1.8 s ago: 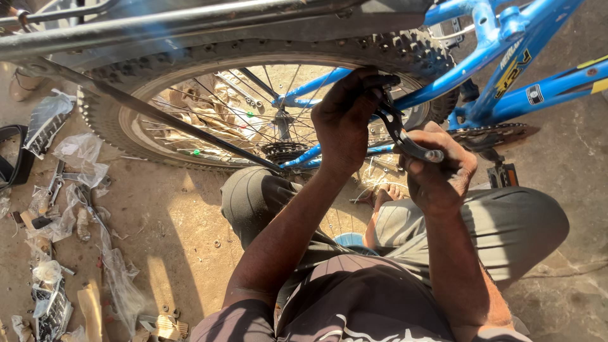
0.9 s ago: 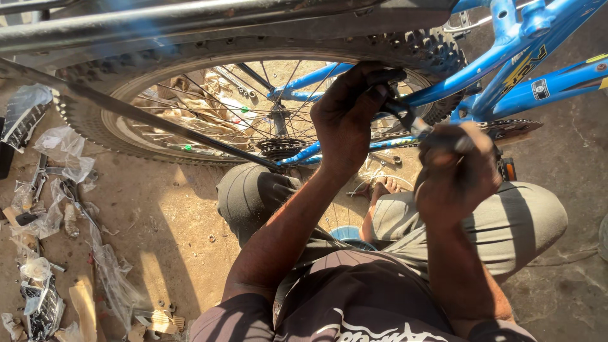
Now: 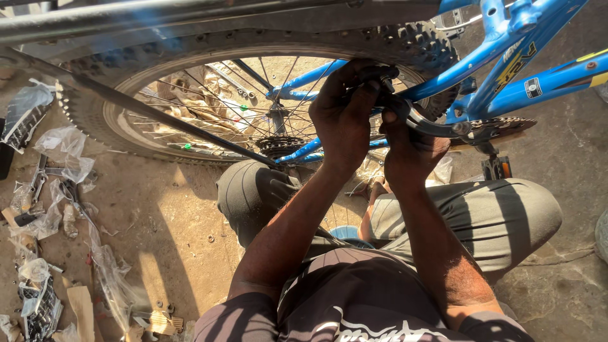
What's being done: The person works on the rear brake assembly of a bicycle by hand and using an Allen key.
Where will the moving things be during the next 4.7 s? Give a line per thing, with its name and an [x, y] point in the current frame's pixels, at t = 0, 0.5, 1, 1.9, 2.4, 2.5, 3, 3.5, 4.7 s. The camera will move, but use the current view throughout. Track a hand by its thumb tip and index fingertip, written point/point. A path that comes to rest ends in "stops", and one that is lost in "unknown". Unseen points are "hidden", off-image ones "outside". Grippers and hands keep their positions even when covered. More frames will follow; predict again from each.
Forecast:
black and silver brake arm: [414, 116] [415, 114] [405, 129] [422, 109] [427, 98] [427, 93] [421, 121] [428, 88] [444, 78]
left hand: [369, 87]/[369, 63] [373, 84]/[372, 64] [372, 85]/[371, 65] [374, 87]/[375, 68] [377, 89]/[378, 70] [376, 87]/[376, 70] [376, 90]/[375, 69] [383, 91]/[382, 81] [387, 63]/[399, 86]
right hand: [388, 118]/[397, 108] [402, 115]/[412, 104] [395, 133]/[406, 119] [467, 119]/[470, 106] [477, 102]/[470, 90] [476, 85]/[472, 79] [463, 137]/[476, 121] [471, 89]/[476, 87] [487, 73]/[479, 57]

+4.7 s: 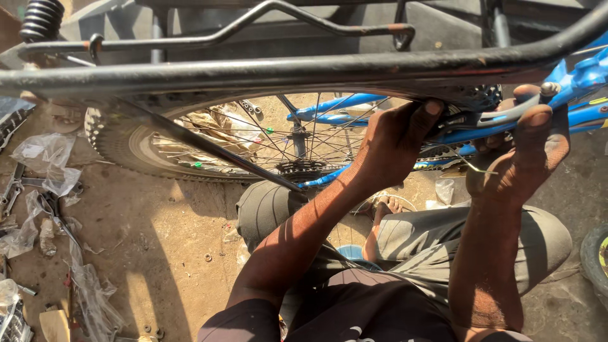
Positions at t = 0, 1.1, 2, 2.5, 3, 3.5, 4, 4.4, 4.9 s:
black and silver brake arm: [489, 120] [492, 115] [446, 178] [435, 176] [438, 178] [443, 183] stops
small metal nut: hidden hidden hidden hidden [470, 195] [476, 171] [457, 182] hidden hidden
left hand: [436, 103]/[437, 121] [444, 113]/[445, 113] [432, 111]/[433, 121] [423, 114]/[426, 121] [427, 116]/[431, 113] [431, 119]/[431, 122] stops
right hand: [540, 122]/[522, 102] [532, 119]/[531, 113] [464, 212]/[475, 194] [473, 206]/[469, 180] [472, 199]/[476, 181] [491, 171]/[481, 164] [476, 185]/[465, 171] [480, 184]/[473, 172] [468, 151]/[475, 145]

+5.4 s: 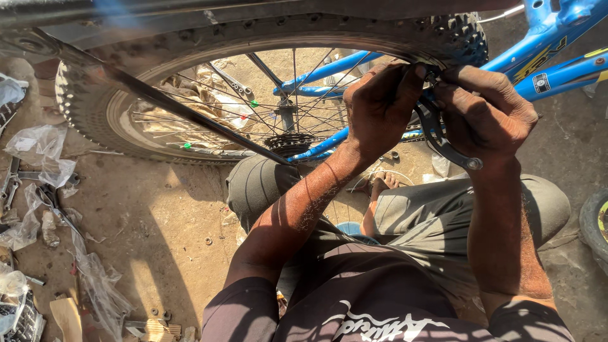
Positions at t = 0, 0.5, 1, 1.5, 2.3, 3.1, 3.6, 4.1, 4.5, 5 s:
black and silver brake arm: [436, 139] [436, 137] [440, 131] [467, 73] [480, 66] [485, 60] [477, 57] [469, 54] [462, 52] [474, 74]
left hand: [419, 72]/[421, 72] [421, 71]/[421, 74] [416, 72]/[421, 69] [414, 63]/[419, 73] [408, 62]/[415, 76] [420, 64]/[419, 78] unknown
right hand: [443, 90]/[449, 93] [438, 83]/[446, 78] [455, 145]/[470, 133] [511, 67]/[526, 51] [525, 66]/[523, 48] [524, 48]/[518, 51] [465, 127]/[467, 127] [346, 178]/[350, 164] [346, 169]/[347, 159] [344, 168]/[342, 160]

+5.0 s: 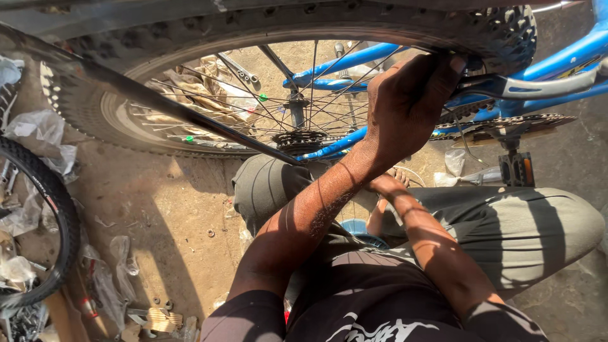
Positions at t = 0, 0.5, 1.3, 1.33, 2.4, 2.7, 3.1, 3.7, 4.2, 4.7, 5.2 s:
black and silver brake arm: [521, 88] [522, 91] [481, 149] [479, 149] [504, 118] [514, 83] [517, 83] [515, 87] [515, 89] [514, 91] [513, 79]
left hand: [456, 65]/[459, 71] [453, 66]/[457, 70] [467, 71]/[465, 85] [466, 72]/[465, 84] [454, 66]/[457, 72] [447, 59]/[446, 74] [438, 69]/[444, 77] [445, 66]/[446, 70] [455, 68]/[442, 82] [453, 72]/[439, 86] [450, 75]/[440, 79]
right hand: [354, 169]/[352, 160] [577, 109]/[578, 104] [499, 99]/[496, 92] [496, 96]/[494, 91] [547, 135]/[560, 113] [592, 81]/[594, 71] [598, 85]/[560, 77] [591, 92]/[581, 65] [596, 95]/[563, 80] [575, 103]/[576, 74] [587, 75]/[599, 47]

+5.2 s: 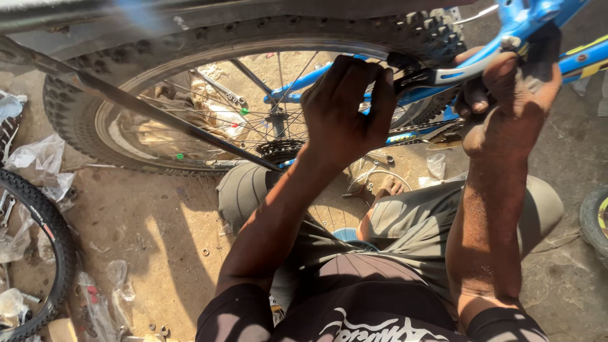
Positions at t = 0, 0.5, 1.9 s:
left hand: [390, 73]/[383, 76] [458, 91]/[440, 25] [437, 68]/[423, 37]
right hand: [504, 64]/[516, 42] [500, 49]/[512, 33] [409, 111]/[415, 93]

